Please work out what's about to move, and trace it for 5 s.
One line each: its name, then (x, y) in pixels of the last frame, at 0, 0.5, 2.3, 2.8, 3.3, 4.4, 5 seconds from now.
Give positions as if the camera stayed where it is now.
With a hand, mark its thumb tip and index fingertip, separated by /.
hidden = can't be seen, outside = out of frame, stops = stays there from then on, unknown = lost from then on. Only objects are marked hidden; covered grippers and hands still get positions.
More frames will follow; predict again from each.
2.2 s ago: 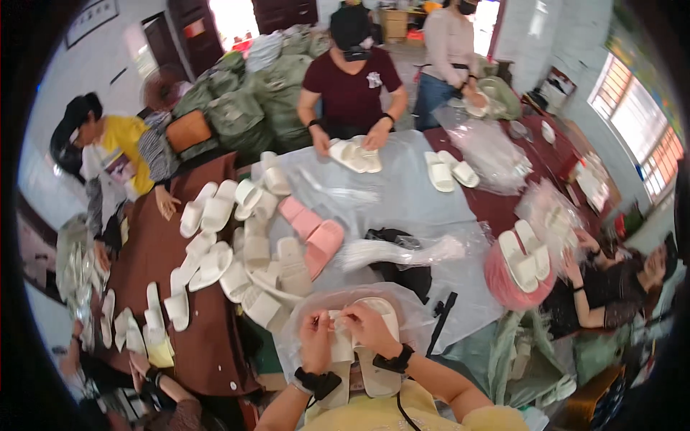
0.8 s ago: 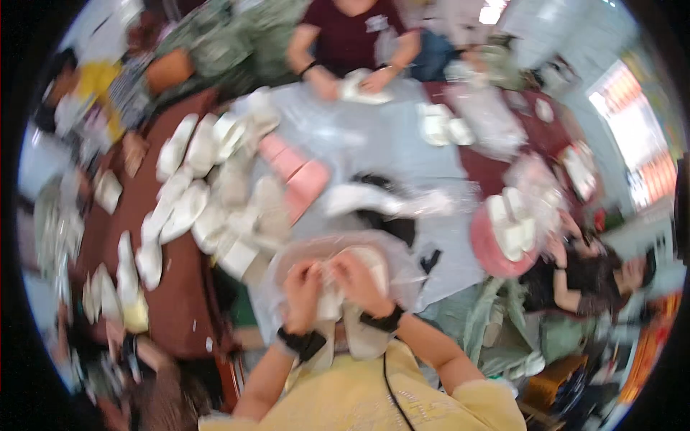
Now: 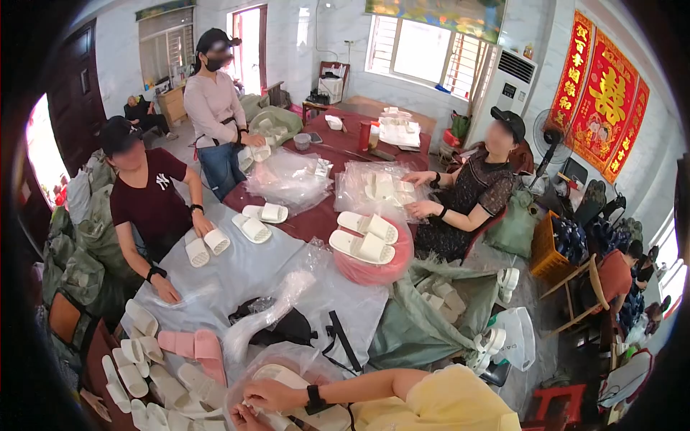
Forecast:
pair of white slippers: (293, 401) (294, 405) (279, 414) (283, 414) (278, 417) (266, 389) (365, 233)
left hand: (240, 407)/(245, 408) (248, 406)/(251, 406) (261, 398)/(263, 394) (264, 400)/(266, 399) (260, 400)/(259, 397) outside/(237, 422) outside/(200, 430)
right hand: (251, 400)/(251, 398) (256, 400)/(255, 397) (267, 398)/(264, 392) (271, 397)/(271, 396) (269, 394)/(266, 391) (296, 400)/(298, 392) (365, 246)/(371, 236)

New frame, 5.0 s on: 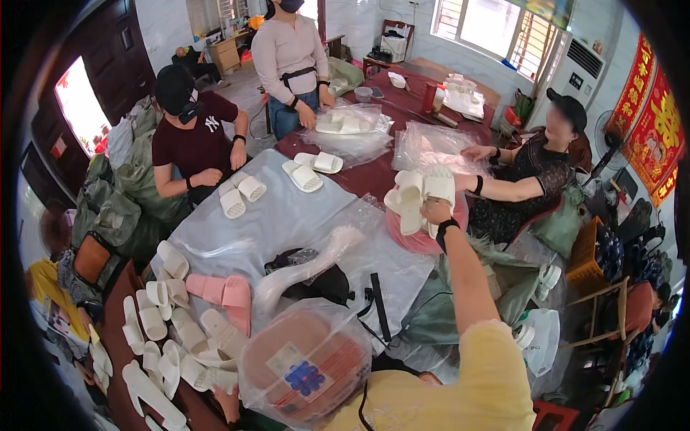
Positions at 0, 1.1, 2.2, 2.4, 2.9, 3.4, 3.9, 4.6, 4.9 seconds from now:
white left-foot slipper: hidden (152, 399) (285, 371) (284, 371) (293, 376) stops
white right-foot slipper: hidden (183, 389) (313, 351) stops
thin clear plastic tie: hidden hidden hidden hidden hidden hidden (274, 256) (264, 231) (267, 237)
left hand: (233, 385)/(211, 378) (173, 410)/(129, 407) (300, 391)/(265, 367) (281, 377)/(251, 357) (292, 388)/(257, 373) (292, 383)/(275, 370) (293, 377)/(282, 364) (310, 374)/(290, 357) (313, 372)/(293, 355)
right hand: (420, 210)/(427, 202) (331, 319)/(319, 294) (371, 358)/(359, 347) (342, 345)/(323, 325) (298, 289)/(293, 284) (278, 272)/(279, 271) (275, 262)/(278, 261) (274, 239)/(277, 238) (271, 242)/(274, 241)

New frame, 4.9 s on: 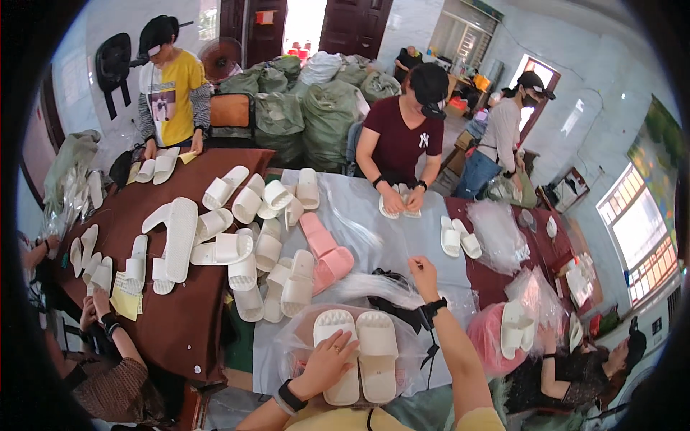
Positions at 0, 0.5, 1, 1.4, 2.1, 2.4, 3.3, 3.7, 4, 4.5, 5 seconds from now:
thin clear plastic tie: (410, 254) (387, 274) (376, 285) (377, 278) (390, 294) (406, 289) (407, 352) (385, 369) (408, 348) (373, 320) (378, 311)
left hand: (351, 366)/(356, 344) (357, 291)/(355, 272) (373, 280)/(369, 278) (348, 269)/(350, 273) (247, 265)/(253, 263) (251, 378)/(241, 373) (331, 403)/(332, 396) (323, 414)/(318, 415) (337, 397)/(334, 401) (366, 380)/(361, 385) (334, 401)/(348, 389)
right hand: (410, 261)/(411, 261) (402, 279)/(400, 277) (383, 296)/(384, 293) (403, 283)/(403, 283) (394, 301)/(391, 297) (419, 294)/(412, 286) (422, 357)/(421, 352) (398, 372)/(397, 368) (420, 347)/(419, 344) (381, 316)/(387, 315) (386, 306)/(386, 309)

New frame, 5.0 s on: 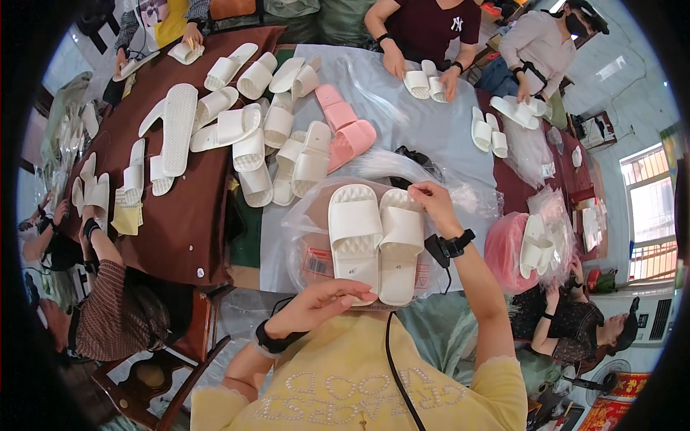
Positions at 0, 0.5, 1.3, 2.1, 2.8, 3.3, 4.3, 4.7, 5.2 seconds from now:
white left-foot slipper: (355, 239) (355, 239) (354, 239) (352, 236) (351, 235) (350, 235) (353, 255) stops
thin clear plastic tie: (403, 194) (420, 199) (357, 204) (351, 208) (359, 195) (353, 204) (385, 211) (387, 212) (384, 219)
left hand: (350, 304)/(367, 289) (338, 268)/(349, 271) (362, 245)/(373, 250) (359, 235)/(363, 242) (352, 234)/(358, 238) (352, 234)/(360, 237) (371, 216)/(381, 204) (371, 220)/(379, 205) (369, 219)/(372, 211)
right hand: (413, 189)/(412, 192) (439, 187)/(433, 187) (362, 202)/(360, 195) (355, 203)/(356, 196) (362, 192)/(359, 187) (359, 201)/(353, 201) (402, 224)/(397, 207) (402, 224)/(401, 206) (400, 228)/(396, 217)

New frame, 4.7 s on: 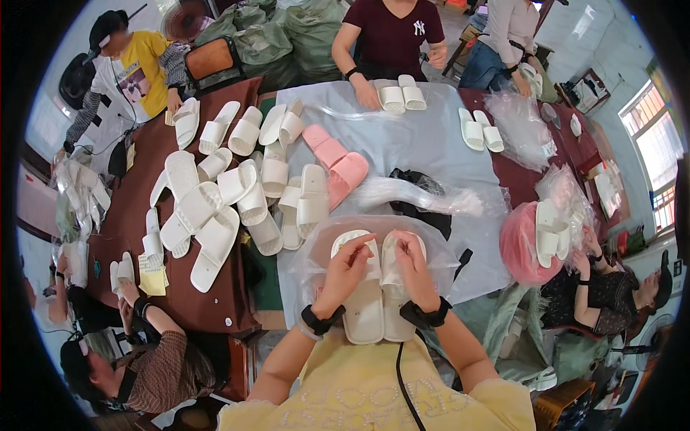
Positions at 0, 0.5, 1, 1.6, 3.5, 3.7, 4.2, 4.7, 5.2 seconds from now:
thin clear plastic tie: (383, 241) (380, 248) (384, 257) (373, 252) (374, 264) stops
left hand: (368, 252)/(374, 236) (367, 251)/(369, 242) (368, 255)/(367, 250) (358, 253)/(361, 250) (370, 269)/(373, 260) (369, 267)/(371, 256) (369, 266)/(370, 263) (371, 267)/(370, 264) (363, 261)/(362, 259)
right hand: (399, 249)/(395, 232) (396, 254)/(391, 244) (403, 255)/(396, 253) (395, 256)/(387, 257) (379, 269)/(380, 264) (380, 268)/(380, 262) (381, 269)/(381, 265) (380, 269)/(379, 264) (379, 265)/(379, 259)

